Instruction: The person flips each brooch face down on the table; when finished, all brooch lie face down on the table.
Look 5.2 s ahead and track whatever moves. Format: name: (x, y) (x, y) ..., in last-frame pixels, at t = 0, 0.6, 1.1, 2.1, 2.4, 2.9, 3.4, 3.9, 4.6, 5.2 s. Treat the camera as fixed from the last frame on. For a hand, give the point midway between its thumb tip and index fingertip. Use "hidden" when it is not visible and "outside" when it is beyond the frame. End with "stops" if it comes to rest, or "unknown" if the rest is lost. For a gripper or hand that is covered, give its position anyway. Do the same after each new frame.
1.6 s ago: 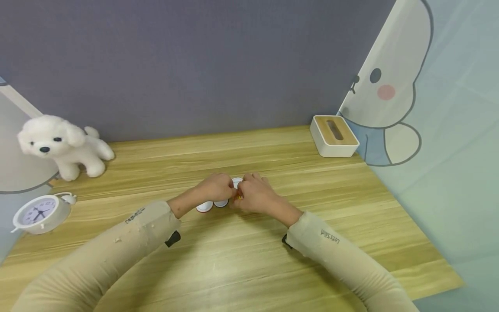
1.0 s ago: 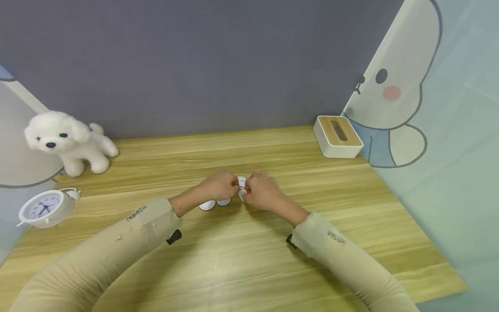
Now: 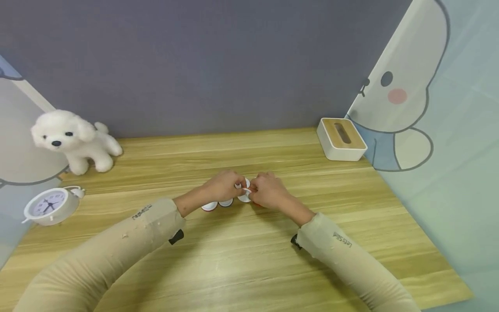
left hand: (244, 195) (242, 193) (239, 194) (237, 192) (237, 193) (235, 194) (235, 196) (234, 195) (234, 195) (244, 190)
right hand: (251, 200) (248, 196) (250, 194) (252, 191) (253, 194) (251, 194) (251, 196) (251, 197) (250, 194) (271, 191)

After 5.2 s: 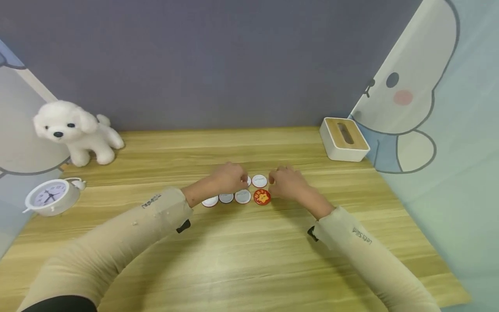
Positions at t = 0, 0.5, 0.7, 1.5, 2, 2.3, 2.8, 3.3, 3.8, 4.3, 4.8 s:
left hand: (245, 187) (254, 199) (255, 199) (257, 198) (256, 196) (256, 196) (257, 191) (258, 191) (257, 192) stops
right hand: (272, 190) (266, 201) (265, 203) (267, 200) (263, 201) (260, 202) (268, 199) (267, 199) (267, 193) stops

